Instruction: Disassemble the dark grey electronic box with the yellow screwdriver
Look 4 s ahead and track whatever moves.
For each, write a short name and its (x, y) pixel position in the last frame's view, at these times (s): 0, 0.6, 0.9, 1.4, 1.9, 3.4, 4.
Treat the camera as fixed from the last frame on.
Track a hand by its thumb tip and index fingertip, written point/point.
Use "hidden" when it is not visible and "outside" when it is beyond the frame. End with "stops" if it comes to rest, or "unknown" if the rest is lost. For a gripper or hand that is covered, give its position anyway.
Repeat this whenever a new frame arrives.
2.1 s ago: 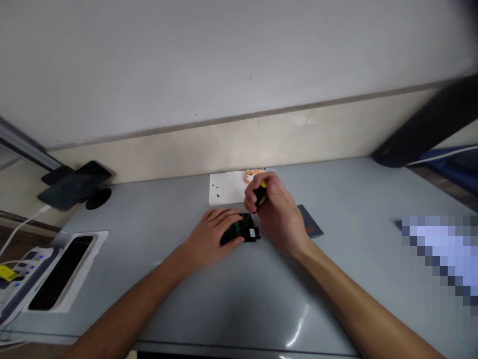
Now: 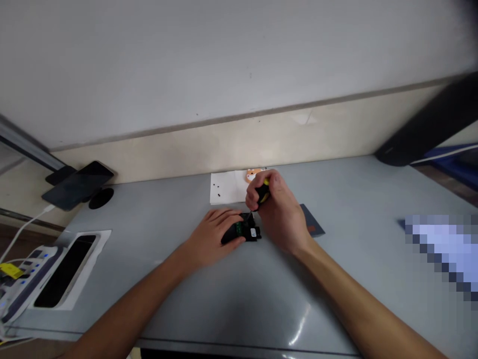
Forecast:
yellow and black screwdriver: (260, 197) (260, 199) (260, 198) (258, 198) (260, 198) (267, 195) (280, 190)
left hand: (244, 239)/(246, 222) (243, 238)/(246, 224) (244, 239)/(247, 223) (243, 239)/(247, 222) (244, 239)/(247, 222) (243, 236)/(245, 223) (242, 226)/(243, 226)
right hand: (273, 173)/(260, 188) (272, 173)/(259, 189) (273, 173)/(258, 189) (273, 173)/(259, 189) (270, 174)/(257, 190) (287, 165)/(269, 183) (317, 154)/(293, 173)

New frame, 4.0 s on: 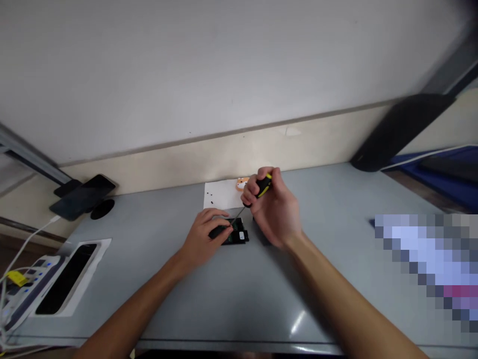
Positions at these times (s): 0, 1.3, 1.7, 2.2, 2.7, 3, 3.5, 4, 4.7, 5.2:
yellow and black screwdriver: (255, 194) (218, 195) (218, 199) (217, 202) (219, 200) stops
left hand: (230, 229)/(231, 229) (211, 219)/(214, 224) stops
right hand: (279, 165)/(263, 180) (228, 170)/(218, 182) (227, 176)/(217, 188) (223, 178)/(219, 197) (228, 172)/(224, 185) (225, 175)/(226, 184) (226, 174)/(227, 185) (227, 171)/(220, 183) (226, 173)/(218, 186) (230, 170)/(222, 182)

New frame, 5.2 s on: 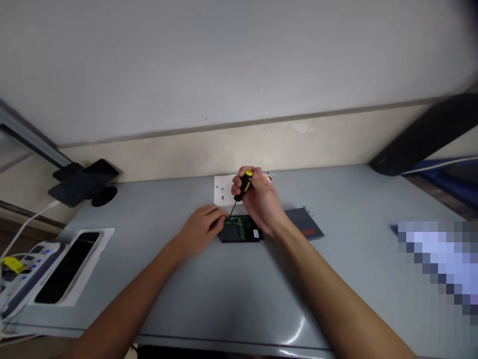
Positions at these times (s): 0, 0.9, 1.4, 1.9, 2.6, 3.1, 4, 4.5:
right hand: (256, 164)/(244, 176) (240, 176)/(241, 184) (249, 169)/(246, 175) (255, 165)/(240, 174) (250, 170)/(251, 178) (255, 169)/(246, 181) (252, 169)/(247, 183) (243, 176)/(238, 181)

